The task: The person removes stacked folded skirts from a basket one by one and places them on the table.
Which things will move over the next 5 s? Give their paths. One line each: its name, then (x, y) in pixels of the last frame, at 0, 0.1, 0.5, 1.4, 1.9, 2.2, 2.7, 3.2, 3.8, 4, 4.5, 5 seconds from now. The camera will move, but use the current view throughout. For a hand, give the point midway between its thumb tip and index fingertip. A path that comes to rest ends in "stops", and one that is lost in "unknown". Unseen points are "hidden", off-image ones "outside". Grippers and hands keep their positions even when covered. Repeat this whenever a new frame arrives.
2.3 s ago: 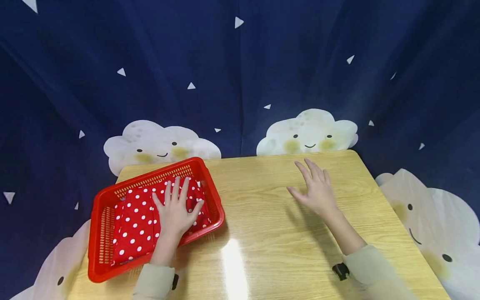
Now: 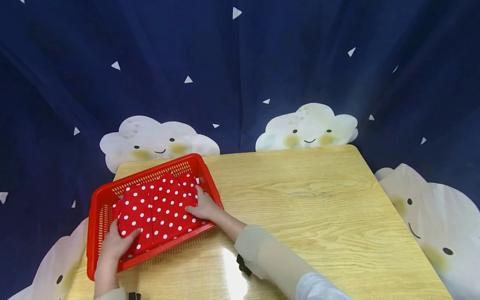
red polka-dot folded skirt: (158, 212) (158, 212) (158, 212) (158, 211) (158, 212) (158, 211) (158, 210) (157, 204) (177, 187) (191, 180) (226, 172) (255, 166)
left hand: (131, 224) (132, 223) (133, 221) (129, 219) (129, 219) (126, 217) (127, 215) (128, 209) (150, 190) (163, 184) (199, 174) (227, 167)
right hand: (193, 196) (194, 197) (194, 198) (189, 195) (188, 195) (188, 196) (188, 193) (192, 188) (215, 174) (228, 169) (261, 162) (288, 159)

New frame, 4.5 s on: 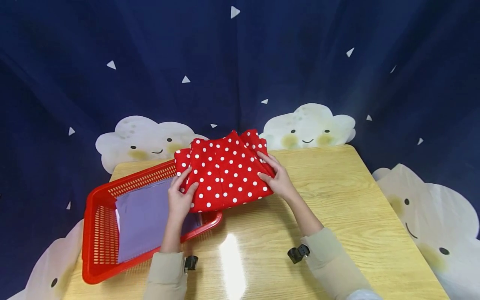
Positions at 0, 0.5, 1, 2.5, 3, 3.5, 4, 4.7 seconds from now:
red polka-dot folded skirt: (224, 172) (254, 167) (268, 169) (276, 177) stops
left hand: (197, 175) (225, 168) (241, 169) (251, 174) (251, 175) (249, 177) (257, 179) (229, 181)
right hand: (260, 163) (286, 160) (297, 164) (306, 173) (305, 174) (307, 177) (305, 176) (275, 175)

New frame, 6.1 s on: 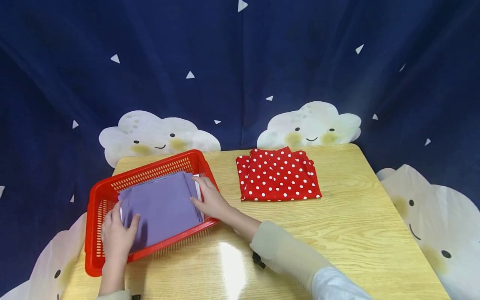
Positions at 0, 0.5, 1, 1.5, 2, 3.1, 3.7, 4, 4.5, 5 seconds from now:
purple folded skirt: (158, 212) (158, 212) (159, 212) (159, 212) (158, 211) (159, 211) (158, 207) (161, 204) (178, 194) (204, 193)
right hand: (194, 187) (189, 191) (188, 194) (188, 198) (186, 199) (185, 196) (184, 192) (188, 188) (207, 181) (233, 183)

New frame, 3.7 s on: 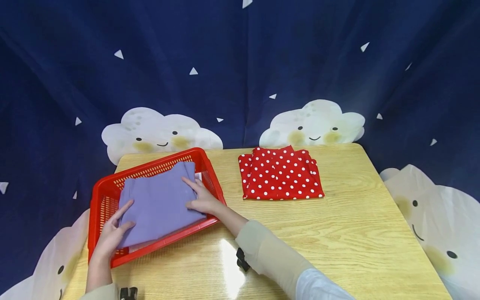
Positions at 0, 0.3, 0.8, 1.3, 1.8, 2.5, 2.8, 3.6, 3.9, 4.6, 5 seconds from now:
purple folded skirt: (160, 205) (163, 202) (180, 192) (206, 191) (232, 195) (259, 206) (266, 212) (267, 232) (266, 238) stops
left hand: (136, 209) (137, 204) (153, 196) (180, 195) (205, 198) (234, 210) (241, 216) (243, 234) (242, 239) (238, 240) (239, 241)
right hand: (186, 190) (191, 186) (209, 179) (235, 181) (262, 189) (291, 205) (296, 212) (295, 233) (294, 239) stops

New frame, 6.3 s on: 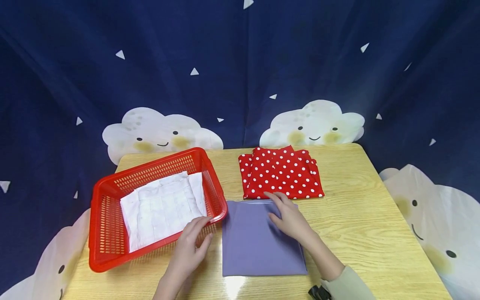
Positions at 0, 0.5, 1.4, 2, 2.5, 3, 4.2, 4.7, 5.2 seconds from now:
left hand: (214, 225) (165, 214) (127, 209) (135, 209) unknown
right hand: (269, 204) (239, 195) (197, 184) (192, 187) (191, 193) (188, 194) (187, 198) (189, 195) (189, 193)

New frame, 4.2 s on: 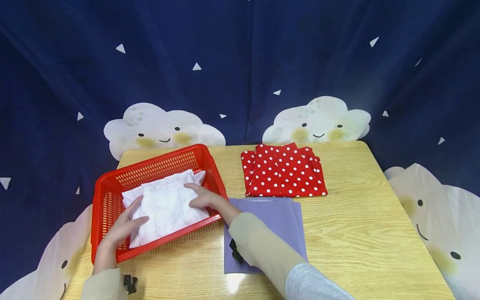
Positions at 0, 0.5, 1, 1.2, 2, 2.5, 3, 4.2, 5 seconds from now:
white folded skirt: (166, 207) (166, 207) (166, 205) (165, 202) (181, 190) (210, 184) (239, 186) (312, 203) (350, 220)
left hand: (148, 206) (148, 205) (147, 201) (145, 200) (159, 190) (187, 186) (217, 188) (288, 206) (326, 220)
right hand: (189, 195) (191, 192) (191, 190) (191, 187) (210, 174) (239, 171) (267, 175) (340, 200) (377, 216)

